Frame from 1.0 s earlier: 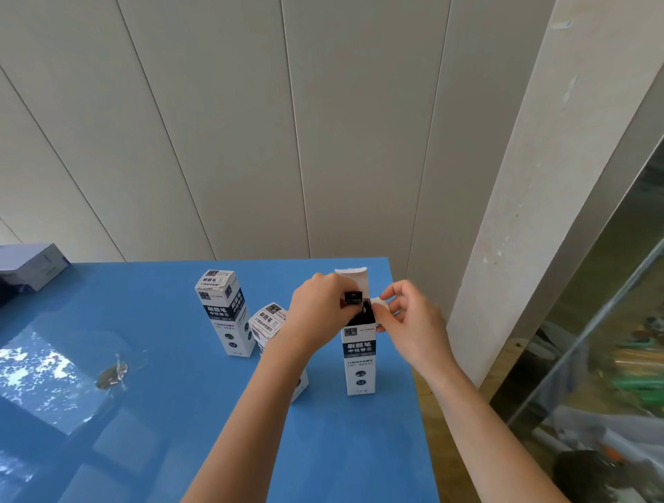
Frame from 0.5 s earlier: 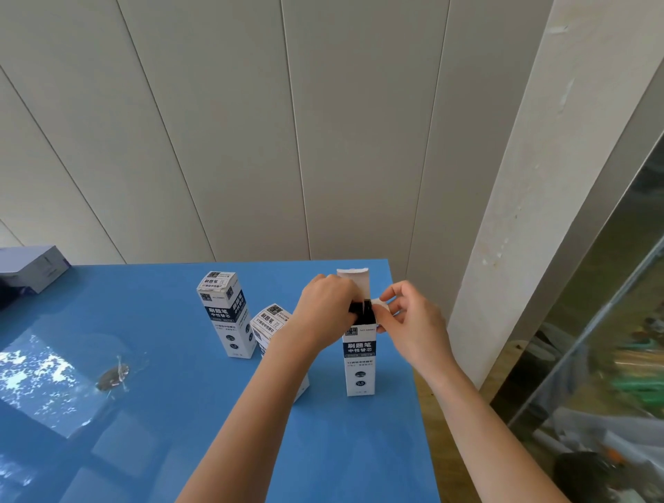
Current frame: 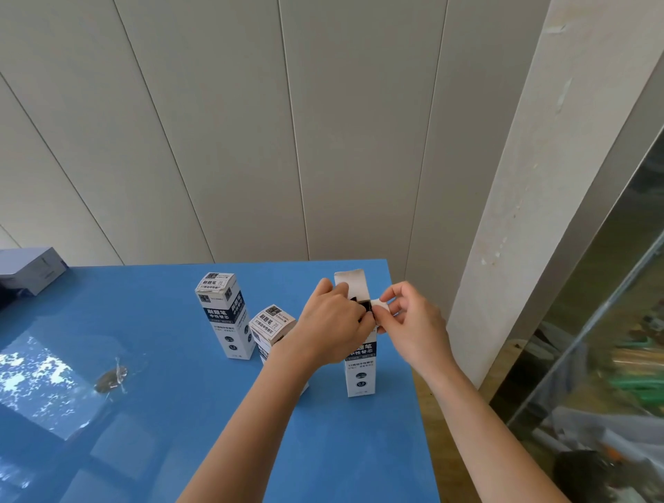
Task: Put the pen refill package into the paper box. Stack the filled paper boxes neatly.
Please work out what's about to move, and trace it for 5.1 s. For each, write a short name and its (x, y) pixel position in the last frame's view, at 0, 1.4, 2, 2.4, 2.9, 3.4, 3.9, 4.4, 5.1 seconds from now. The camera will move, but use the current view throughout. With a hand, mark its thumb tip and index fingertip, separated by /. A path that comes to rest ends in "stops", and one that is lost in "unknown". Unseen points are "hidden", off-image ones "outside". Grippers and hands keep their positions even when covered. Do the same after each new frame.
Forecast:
white and black paper box: (360, 354) (361, 352) (359, 353) (360, 353) (354, 357) (307, 369) (301, 345) stops
white and black paper box: (226, 316) (226, 316) (226, 316) (226, 316) (226, 316) (226, 316) (226, 316) (243, 339) (249, 345)
left hand: (369, 300)/(351, 326) (355, 312)/(370, 299) (342, 307)/(365, 292) (353, 314)/(362, 290) (332, 349)/(342, 332) (280, 380)/(278, 323) (240, 347)/(212, 330) (243, 362)/(249, 331) (252, 374)/(259, 339)
right hand: (373, 301)/(381, 301) (371, 298)/(348, 298) (364, 306)/(349, 300) (364, 316)/(351, 296) (343, 368)/(350, 331) (300, 382)/(311, 347) (293, 358)/(304, 323) (294, 371)/(303, 336) (292, 370)/(298, 332)

